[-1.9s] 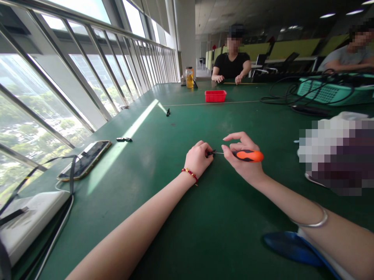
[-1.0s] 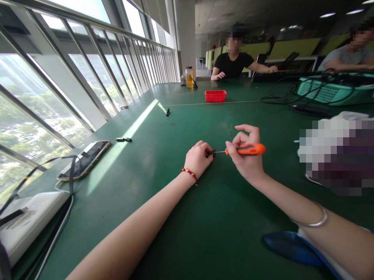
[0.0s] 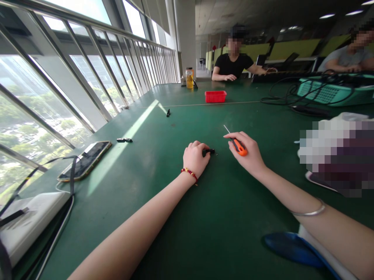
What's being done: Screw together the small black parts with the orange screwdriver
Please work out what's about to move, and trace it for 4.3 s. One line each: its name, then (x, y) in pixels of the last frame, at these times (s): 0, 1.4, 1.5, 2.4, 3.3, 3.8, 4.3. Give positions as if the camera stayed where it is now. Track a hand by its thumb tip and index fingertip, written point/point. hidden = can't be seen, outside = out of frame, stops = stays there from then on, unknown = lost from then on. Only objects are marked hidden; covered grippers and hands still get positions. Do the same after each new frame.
orange and black screwdriver: (237, 145) (231, 147) (231, 147) (231, 148) (230, 148) (225, 151) (226, 153)
small black plastic part: (209, 152) (210, 151) (210, 151) (210, 151) (209, 150) (214, 152) (218, 154)
left hand: (207, 153)/(208, 150) (207, 148)/(208, 149) (207, 148)/(208, 150) (207, 152)/(209, 151) (208, 152)/(206, 150) (212, 154)/(213, 152) (217, 155)/(215, 155)
right hand: (230, 144)/(225, 139) (227, 151)/(221, 145) (227, 151)/(221, 145) (226, 151)/(221, 146) (226, 152)/(220, 146) (219, 156)/(218, 151) (219, 156)/(217, 154)

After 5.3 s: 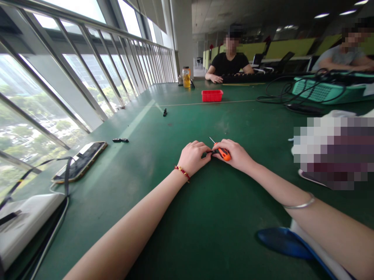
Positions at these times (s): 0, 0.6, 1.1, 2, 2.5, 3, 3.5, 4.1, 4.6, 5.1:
orange and black screwdriver: (221, 152) (222, 151) (223, 150) (223, 149) (233, 141) (224, 150) (223, 150) (231, 142) (227, 145) (227, 146)
small black plastic part: (212, 152) (212, 152) (211, 151) (212, 150) (211, 154) (212, 152) (212, 152) (199, 153) (125, 156) (124, 156)
left hand: (210, 154)/(211, 154) (210, 153)/(210, 153) (209, 153)/(211, 151) (210, 152)/(210, 151) (209, 156)/(209, 154) (210, 154)/(210, 152) (210, 154)/(211, 152) (200, 156)/(202, 155) (128, 158)/(125, 158) (122, 155)/(119, 157)
right hand: (215, 155)/(213, 152) (215, 155)/(213, 153) (215, 153)/(213, 151) (216, 152)/(214, 151) (225, 143)/(223, 142) (216, 156)/(214, 153) (217, 155)/(215, 153) (224, 143)/(223, 144) (221, 148)/(219, 149) (221, 149)/(219, 149)

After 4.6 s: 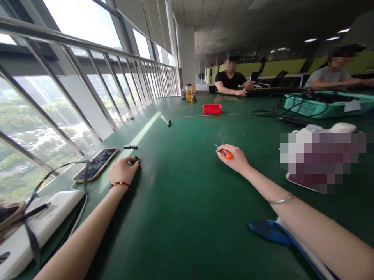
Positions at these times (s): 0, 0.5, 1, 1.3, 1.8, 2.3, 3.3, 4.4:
orange and black screwdriver: (224, 152) (225, 153) (225, 153) (224, 153) (226, 150) (225, 145) (229, 146) (228, 142)
small black plastic part: (136, 160) (135, 160) (136, 160) (136, 161) (144, 161) (205, 158) stops
left hand: (139, 161)/(136, 162) (134, 159)/(130, 161) (136, 160)/(132, 161) (137, 160)/(133, 161) (145, 161)/(143, 160) (205, 160)/(206, 160) (204, 161)/(206, 160) (207, 162)/(209, 161)
right hand: (219, 154)/(218, 155) (220, 155)/(218, 155) (219, 155)/(218, 156) (219, 156)/(217, 156) (219, 151)/(219, 148) (221, 147)/(219, 145) (222, 147)/(225, 149) (218, 145)/(223, 141)

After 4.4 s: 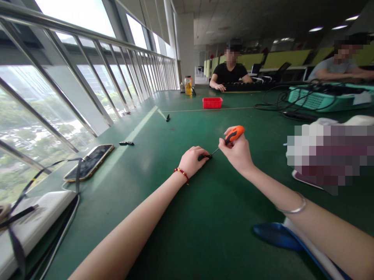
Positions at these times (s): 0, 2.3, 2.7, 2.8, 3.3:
orange and black screwdriver: (230, 138) (220, 133) stops
right hand: (219, 142)/(224, 137) (216, 122)/(223, 129) stops

